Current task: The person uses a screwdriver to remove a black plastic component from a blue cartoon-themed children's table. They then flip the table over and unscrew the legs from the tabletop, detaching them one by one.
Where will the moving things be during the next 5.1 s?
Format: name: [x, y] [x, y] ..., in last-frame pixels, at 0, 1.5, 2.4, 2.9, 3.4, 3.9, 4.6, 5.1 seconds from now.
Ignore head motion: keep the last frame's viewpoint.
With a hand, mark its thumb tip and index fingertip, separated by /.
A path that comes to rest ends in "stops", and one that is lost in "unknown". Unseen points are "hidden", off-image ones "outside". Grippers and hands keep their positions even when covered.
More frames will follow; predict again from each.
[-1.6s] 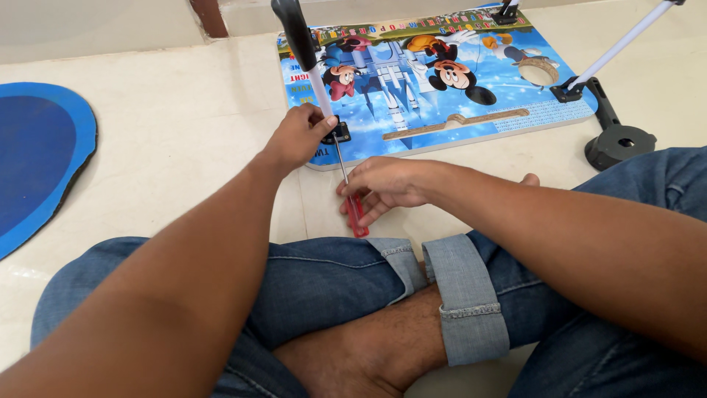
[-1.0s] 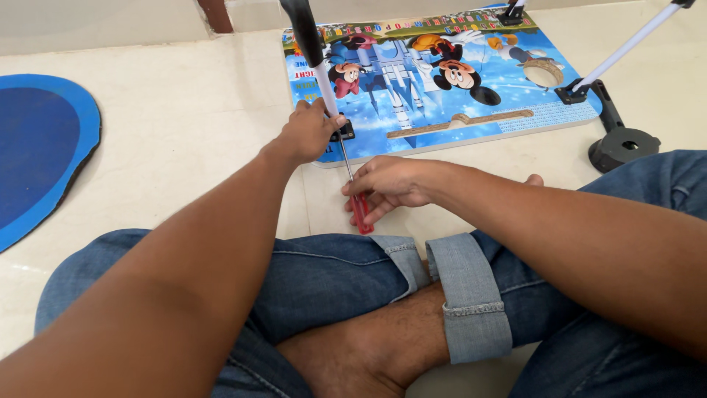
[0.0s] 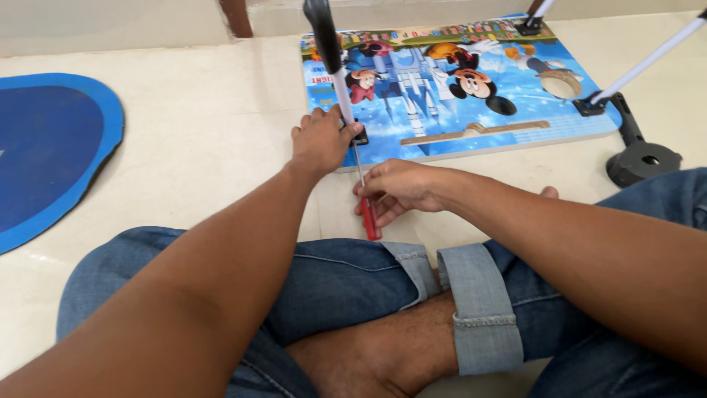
left hand: [360, 127]/[341, 117] [361, 129]/[343, 119] [360, 132]/[351, 112] [360, 132]/[353, 121] [344, 139]/[334, 134] [358, 139]/[351, 146] [360, 141]/[354, 149] [368, 150]/[355, 159]

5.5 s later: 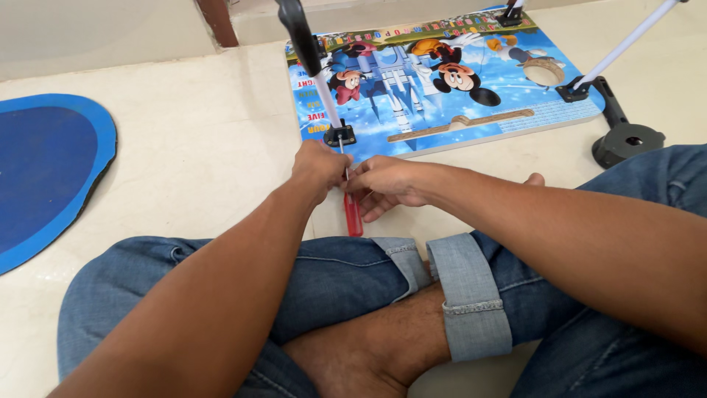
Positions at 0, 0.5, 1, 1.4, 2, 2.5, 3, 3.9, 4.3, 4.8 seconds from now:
left hand: [351, 159]/[342, 164] [340, 155]/[341, 163] [341, 165]/[340, 169] [343, 157]/[342, 167] [340, 157]/[341, 162] [345, 157]/[340, 163] [345, 155]/[340, 161] [317, 148]/[317, 155] [308, 156]/[313, 159] [320, 157]/[320, 161]

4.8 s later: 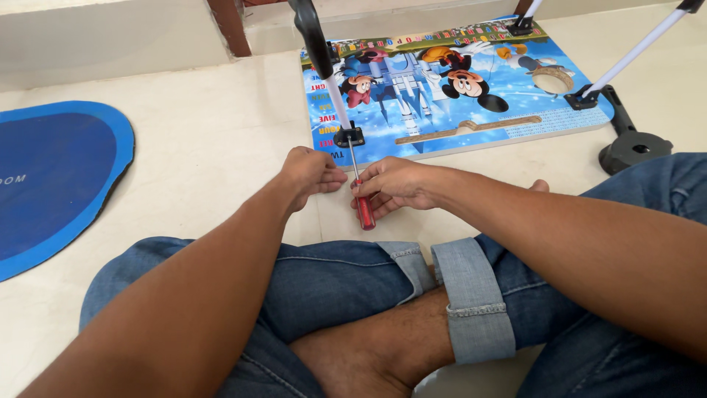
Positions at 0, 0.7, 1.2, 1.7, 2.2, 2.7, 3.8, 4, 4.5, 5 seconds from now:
left hand: [331, 160]/[331, 165] [367, 181]/[360, 191] [364, 174]/[355, 188] [365, 179]/[361, 188] [372, 181]/[358, 190] [367, 176]/[360, 188] [366, 180]/[366, 187] [363, 178]/[363, 185] [364, 179]/[363, 185] [369, 178]/[364, 187]
right hand: [353, 191]/[355, 193] [356, 193]/[358, 179] [362, 200]/[357, 187] [361, 194]/[358, 180] stops

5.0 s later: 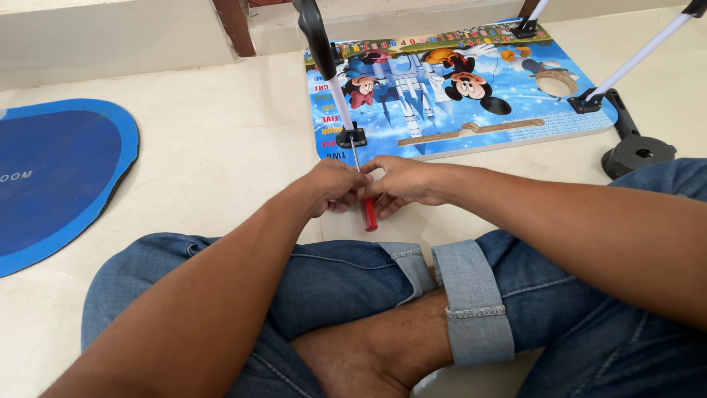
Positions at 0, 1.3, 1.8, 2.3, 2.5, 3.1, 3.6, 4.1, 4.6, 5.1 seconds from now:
left hand: [371, 178]/[366, 187] [346, 135]/[344, 120] [359, 130]/[345, 117] [358, 128]/[345, 115] [357, 133]/[348, 126] [344, 139]/[349, 134] [350, 147]/[348, 136] [348, 148]/[349, 141] [350, 148]/[348, 141] [353, 147]/[349, 126]
right hand: [361, 195]/[360, 180] [359, 195]/[363, 194] [362, 190]/[362, 195] [358, 199]/[366, 196] [363, 194]/[365, 199] [367, 196]/[369, 196] stops

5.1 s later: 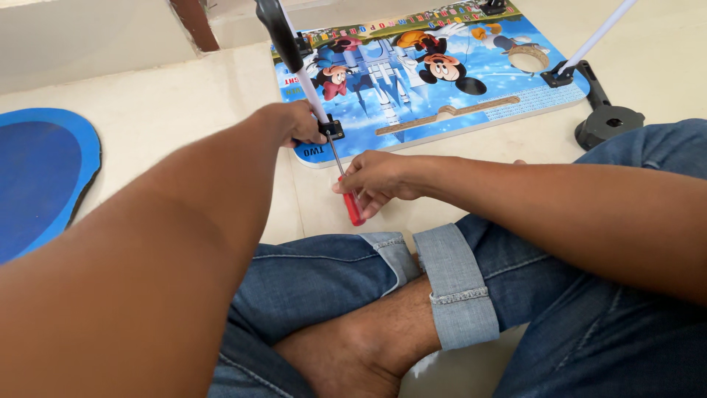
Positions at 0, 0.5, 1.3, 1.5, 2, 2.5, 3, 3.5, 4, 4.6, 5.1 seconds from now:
left hand: [326, 141]/[321, 119] [330, 146]/[319, 124] [329, 148]/[318, 121] [329, 147]/[317, 118] [329, 149]/[319, 119] [326, 130]/[313, 132] [333, 134]/[325, 139] [335, 131]/[327, 139] [335, 133]/[326, 142] [319, 117]/[318, 125] [306, 113]/[312, 119]
right hand: [337, 188]/[346, 188] [344, 194]/[350, 191] [344, 187]/[344, 187] [343, 190]/[343, 190] [345, 180]/[341, 186] [341, 182]/[346, 186] [345, 184]/[345, 188] [347, 188]/[346, 188] [346, 195]/[350, 196] [344, 202]/[350, 191] [345, 189]/[342, 186]

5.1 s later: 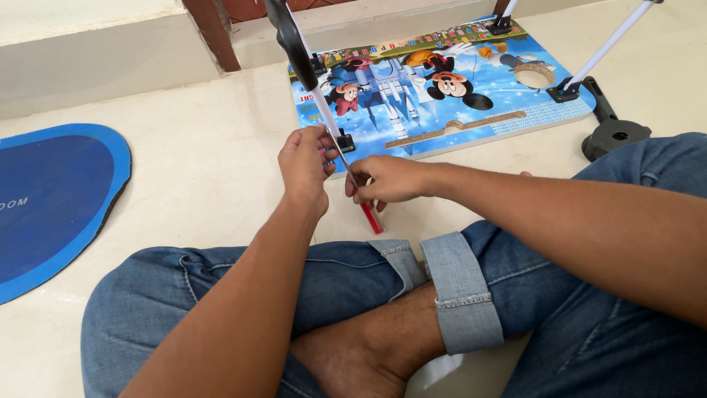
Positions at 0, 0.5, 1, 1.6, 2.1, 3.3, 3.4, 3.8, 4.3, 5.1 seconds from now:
red-handled screwdriver: [356, 186] [373, 130] [376, 132] [378, 133] [378, 135] [540, 124] [544, 126] [549, 136] [540, 132] [459, 130]
small metal screw: [317, 139] [346, 135] [349, 138] [354, 138] hidden hidden hidden [538, 173] stops
left hand: [318, 128]/[324, 133] [333, 133]/[340, 144] [334, 134]/[343, 143] [346, 128]/[351, 143] [365, 135]/[369, 152] [337, 145]/[345, 166] [339, 146]/[346, 166] [343, 147]/[351, 164] [343, 147]/[351, 164] [328, 146]/[318, 112]
right hand: [356, 199]/[352, 197] [356, 138]/[351, 136] [357, 136]/[357, 137] [358, 130]/[360, 138] [360, 123]/[371, 142] [538, 148]/[542, 141] [543, 153]/[546, 146] [543, 165]/[550, 157] [537, 158]/[546, 156] [451, 137]/[461, 150]

